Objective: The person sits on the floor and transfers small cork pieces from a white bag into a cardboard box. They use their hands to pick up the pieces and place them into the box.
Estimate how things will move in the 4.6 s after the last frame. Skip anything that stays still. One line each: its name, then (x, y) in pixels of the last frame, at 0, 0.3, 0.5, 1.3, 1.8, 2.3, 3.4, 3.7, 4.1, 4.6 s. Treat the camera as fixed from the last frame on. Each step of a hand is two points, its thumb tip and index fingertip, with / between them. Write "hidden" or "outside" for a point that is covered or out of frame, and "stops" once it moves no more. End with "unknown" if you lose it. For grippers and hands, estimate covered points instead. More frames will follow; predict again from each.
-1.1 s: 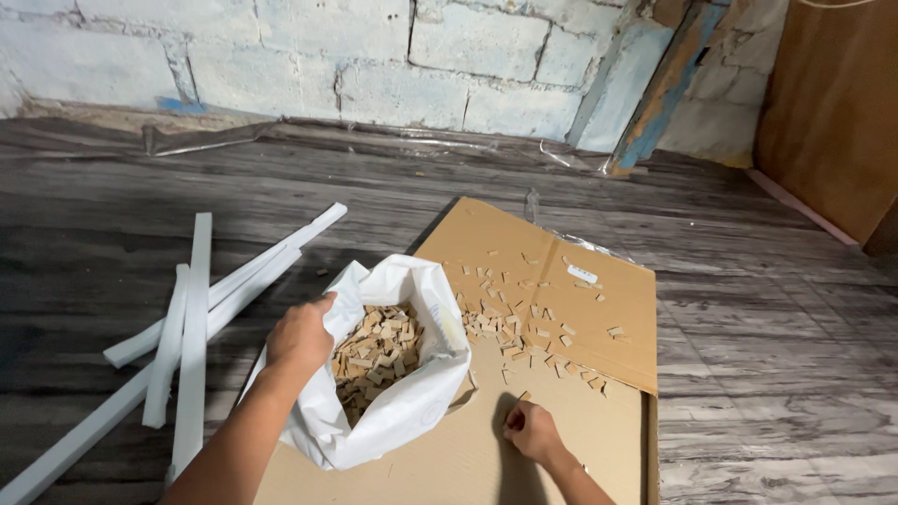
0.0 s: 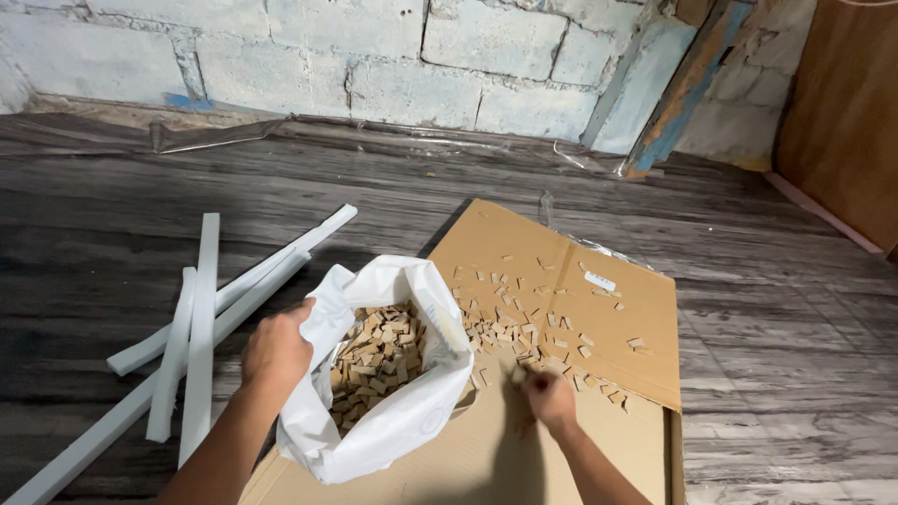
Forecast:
small brown cardboard piece: (530, 379) (525, 423) hidden hidden hidden hidden hidden hidden hidden hidden
left hand: (293, 340)/(314, 297) (298, 344)/(316, 297) (299, 344)/(317, 298) (302, 345)/(321, 300) (306, 347)/(321, 303) (317, 348)/(332, 302) (321, 353)/(335, 306) (319, 352)/(337, 307) (316, 353)/(335, 308) (306, 355)/(324, 309)
right hand: (526, 379)/(530, 382) (488, 321)/(490, 311) (517, 413)/(517, 386) (498, 305)/(501, 292) (547, 401)/(544, 396) (463, 298)/(455, 286) (524, 314)/(527, 307) (566, 400)/(578, 367) (542, 375)/(542, 379) (559, 344)/(573, 337)

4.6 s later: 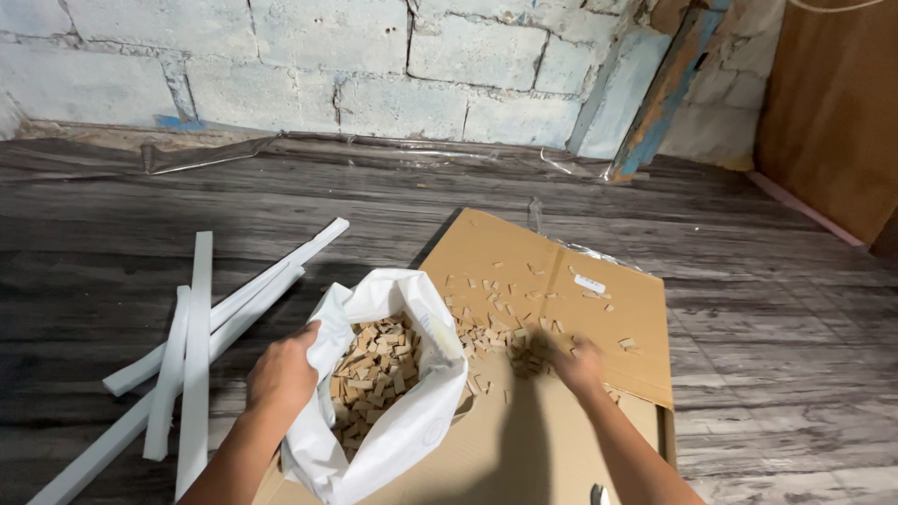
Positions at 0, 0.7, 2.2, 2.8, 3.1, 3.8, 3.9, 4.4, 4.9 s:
left hand: (299, 367)/(317, 320) (296, 363)/(319, 322) (304, 366)/(322, 321) (326, 334)/(337, 294) (339, 327)/(351, 293) (316, 342)/(332, 300) (320, 340)/(333, 298) (318, 323)/(329, 293) (290, 344)/(314, 305)
right hand: (551, 346)/(564, 340) (503, 386)/(496, 374) (486, 409)/(483, 389) (536, 296)/(535, 295) (469, 283)/(462, 271) (526, 377)/(527, 380) (525, 329)/(531, 331) (492, 318)/(495, 312) (494, 395)/(488, 386)

